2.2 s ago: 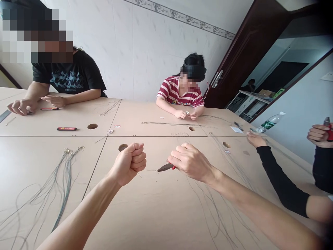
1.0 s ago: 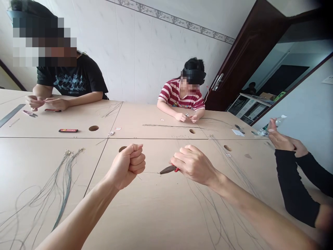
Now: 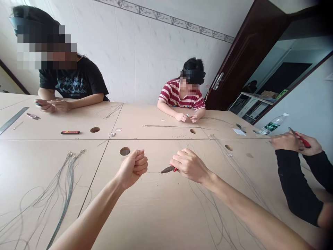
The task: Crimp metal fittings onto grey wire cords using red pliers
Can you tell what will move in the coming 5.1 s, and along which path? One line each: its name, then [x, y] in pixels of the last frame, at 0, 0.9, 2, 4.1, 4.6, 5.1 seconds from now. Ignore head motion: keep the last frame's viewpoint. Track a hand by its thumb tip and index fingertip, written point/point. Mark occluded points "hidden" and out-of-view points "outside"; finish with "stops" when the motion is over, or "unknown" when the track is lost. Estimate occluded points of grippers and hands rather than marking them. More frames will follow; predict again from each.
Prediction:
red-handled pliers: [172, 168] [173, 169] [187, 165] hidden hidden [199, 191]
grey wire cord: [153, 172] [159, 175] [167, 167] hidden hidden hidden
left hand: [144, 151]/[134, 160] [146, 162]/[158, 173] [164, 169]/[162, 174] outside outside [168, 198]/[173, 203]
right hand: [177, 159]/[176, 166] [177, 160]/[177, 166] [177, 167]/[176, 166] unknown

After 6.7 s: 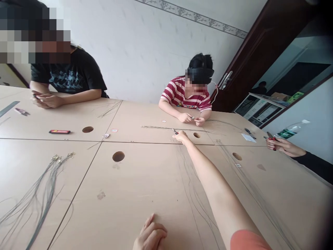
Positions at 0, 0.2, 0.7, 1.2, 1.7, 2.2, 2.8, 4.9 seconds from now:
red-handled pliers: [176, 133] [175, 130] [107, 152] [93, 159] [68, 158] [82, 152] [83, 146] hidden
left hand: [161, 236]/[168, 241] [151, 238]/[160, 239] [49, 185]/[48, 188] [54, 164]/[52, 168] [61, 154]/[56, 159] [61, 163]/[68, 159] [68, 167]/[74, 164] unknown
right hand: [174, 136]/[177, 135] [171, 134]/[173, 134] [102, 157]/[109, 159] [84, 163]/[88, 167] [54, 150]/[52, 159] [68, 147]/[68, 152] [71, 139]/[72, 144] unknown

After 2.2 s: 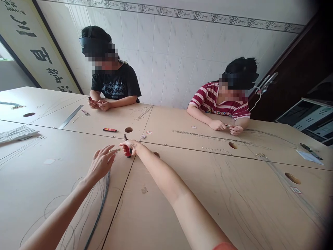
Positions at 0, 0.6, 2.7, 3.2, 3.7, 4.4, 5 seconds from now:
red-handled pliers: [126, 147] [130, 143] hidden hidden hidden [215, 180] [216, 183]
right hand: [118, 142]/[117, 146] [122, 135]/[123, 140] unknown

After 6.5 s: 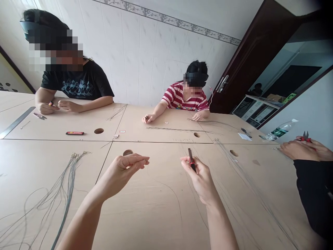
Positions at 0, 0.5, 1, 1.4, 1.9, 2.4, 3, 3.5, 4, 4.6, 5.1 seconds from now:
red-handled pliers: [192, 162] [163, 164] [162, 165] [166, 164] [162, 167] [163, 168] stops
grey wire cord: [171, 189] [175, 198] [177, 200] [156, 161] [152, 161] [153, 163] stops
left hand: [146, 162]/[150, 161] [148, 164]/[155, 164] [152, 166]/[159, 167] [159, 163]/[158, 162] [150, 160]/[149, 166] [152, 159]/[151, 166] [155, 161]/[153, 166] [152, 160]/[151, 166] [153, 162]/[150, 166] [154, 161]/[153, 164] [149, 162]/[147, 169]
right hand: [182, 161]/[181, 163] [154, 164]/[152, 166] [153, 165]/[155, 172] [158, 157]/[158, 162] [156, 157]/[156, 162] [155, 163]/[154, 169] [155, 164]/[157, 170] [157, 164]/[157, 167] [157, 164]/[158, 169] [159, 164]/[160, 169] [159, 168]/[161, 172]

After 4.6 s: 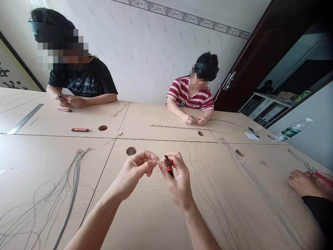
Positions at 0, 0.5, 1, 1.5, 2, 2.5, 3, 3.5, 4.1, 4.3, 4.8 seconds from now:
red-handled pliers: [169, 166] [167, 167] [164, 169] [164, 170] [172, 165] [182, 161] [176, 161] [187, 166] [174, 167] [175, 170] [183, 163]
grey wire cord: [158, 162] [155, 163] [154, 166] [154, 166] [171, 188] [159, 205] [164, 185] [153, 163] [155, 178] [151, 164] [168, 159]
left hand: [157, 160]/[155, 163] [151, 160]/[149, 167] [151, 163]/[149, 171] [151, 165]/[150, 172] [157, 160]/[160, 154] [158, 172]/[163, 184] [149, 213]/outside [118, 130]/[137, 127] [136, 166]/[135, 209] [117, 134]/[138, 130] [161, 155]/[169, 163]
right hand: [162, 163]/[162, 168] [162, 166]/[163, 170] [160, 169]/[160, 174] [160, 169]/[160, 174] [162, 164]/[164, 170] [178, 154]/[178, 158] [174, 150]/[175, 154] [179, 158]/[179, 164] [171, 157]/[172, 163] [168, 162]/[168, 168] [172, 161]/[171, 161]

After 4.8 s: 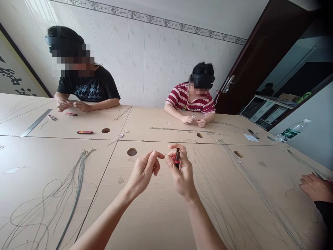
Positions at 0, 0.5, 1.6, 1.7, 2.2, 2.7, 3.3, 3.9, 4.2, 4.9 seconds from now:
red-handled pliers: [177, 159] [177, 159] [170, 169] [170, 170] [168, 171] [171, 171] [168, 172] [168, 170] [173, 167] [172, 167]
grey wire cord: [164, 156] [167, 171] [160, 163] [160, 163] [160, 166] [159, 168] [158, 173] [158, 174] stops
left hand: [158, 152]/[165, 160] [169, 183]/[163, 206] [154, 159]/[157, 168] [154, 160]/[155, 170] [156, 161]/[155, 170] [154, 166]/[154, 172] [154, 172]/[153, 177] [155, 175]/[153, 180] stops
right hand: [168, 157]/[167, 158] [169, 157]/[168, 161] [167, 167]/[163, 166] [167, 168]/[162, 167] [168, 170]/[161, 167] [163, 170]/[162, 170] [162, 173]/[163, 177] [160, 170]/[160, 176] [164, 169]/[163, 175] [163, 168]/[166, 175]

